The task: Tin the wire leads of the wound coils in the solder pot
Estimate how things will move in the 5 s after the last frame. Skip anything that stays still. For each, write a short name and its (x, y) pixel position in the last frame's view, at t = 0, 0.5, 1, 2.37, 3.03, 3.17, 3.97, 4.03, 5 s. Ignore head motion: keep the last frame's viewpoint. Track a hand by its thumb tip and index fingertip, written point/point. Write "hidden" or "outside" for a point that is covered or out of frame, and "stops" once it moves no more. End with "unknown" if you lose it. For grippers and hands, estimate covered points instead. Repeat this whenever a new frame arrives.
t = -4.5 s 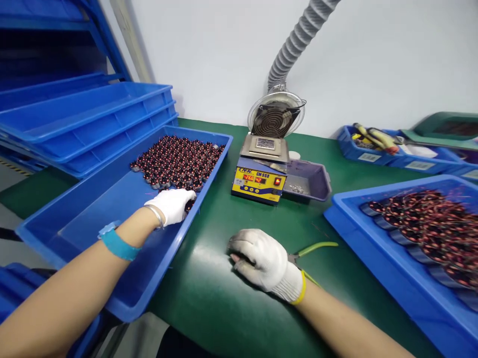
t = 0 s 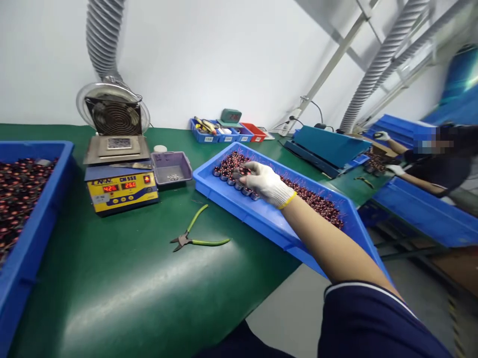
copper-wound coil: outside outside outside (84, 259) (104, 215) (100, 228) (105, 253) (105, 258) (116, 221)

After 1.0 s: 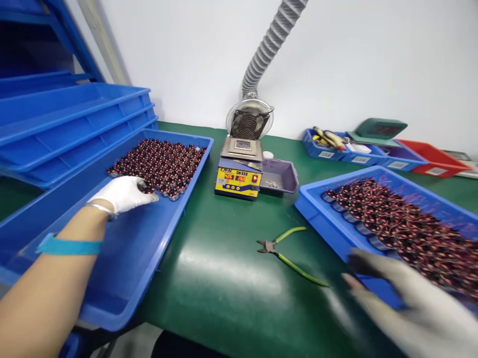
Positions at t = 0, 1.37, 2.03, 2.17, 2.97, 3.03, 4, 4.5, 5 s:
copper-wound coil: (146, 188) (223, 224) (237, 200) (232, 208) (225, 226) (222, 229) (238, 206) (263, 137) (252, 126)
left hand: (160, 195)/(153, 191) (219, 207)/(228, 190) (193, 178)/(212, 183) (217, 200)/(219, 196) (217, 209)/(215, 217) (217, 210)/(214, 219) (194, 175)/(208, 190) (219, 192)/(221, 206) (225, 203)/(223, 215)
right hand: (349, 281)/(350, 256) (219, 223)/(219, 205) (240, 203)/(239, 189) (230, 211)/(233, 194) (223, 234)/(224, 208) (223, 236)/(222, 210) (246, 213)/(247, 196) (252, 127)/(258, 137) (245, 120)/(253, 117)

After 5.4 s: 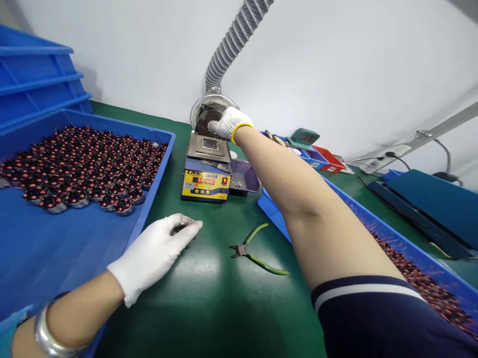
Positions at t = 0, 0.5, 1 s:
copper-wound coil: (214, 127) (214, 128) (221, 120)

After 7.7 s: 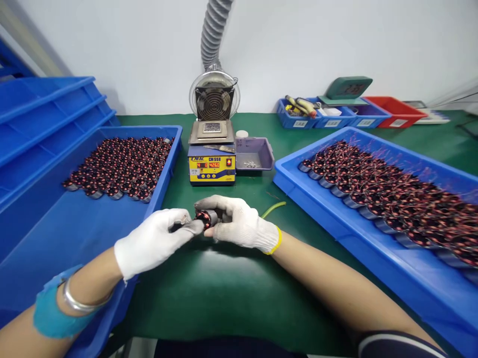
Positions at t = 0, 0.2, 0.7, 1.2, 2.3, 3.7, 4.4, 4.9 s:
copper-wound coil: (206, 219) (208, 210) (207, 217) (204, 225) (207, 220) (221, 93) (213, 103) (212, 104)
left hand: (197, 225)/(186, 236) (180, 206)/(176, 215) (192, 211)/(189, 219) unknown
right hand: (205, 234)/(195, 206) (203, 227)/(203, 198) (197, 229)/(204, 202) (202, 232)/(203, 213) (195, 234)/(206, 206) (211, 105)/(219, 104) (207, 115)/(215, 110) (208, 116)/(212, 110)

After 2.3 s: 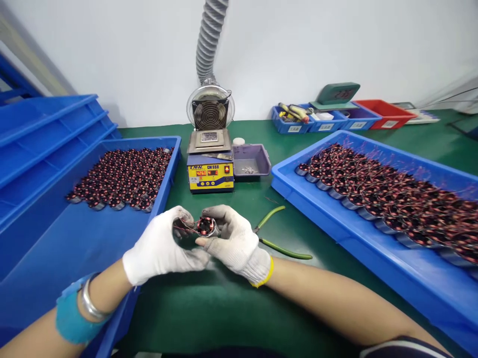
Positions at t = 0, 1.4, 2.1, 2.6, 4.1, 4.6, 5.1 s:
copper-wound coil: (207, 228) (216, 105) (209, 114) (209, 115) outside hidden hidden
left hand: (198, 231)/(192, 225) (205, 231)/(194, 245) (206, 236)/(197, 249) (206, 236)/(198, 248) unknown
right hand: (195, 242)/(205, 214) (207, 116)/(215, 115) (204, 126)/(211, 121) (206, 126)/(209, 121) (443, 260)/(454, 251) unknown

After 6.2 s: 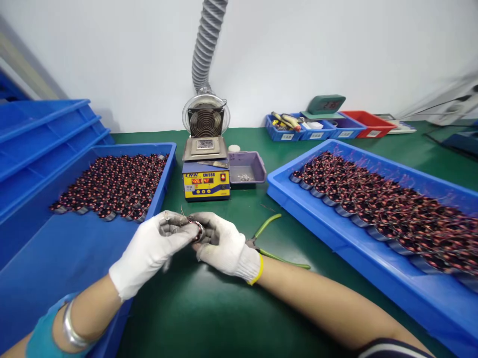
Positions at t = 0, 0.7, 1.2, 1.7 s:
left hand: (199, 227)/(189, 222) (153, 200)/(150, 201) (185, 218)/(184, 218) (180, 219)/(183, 220)

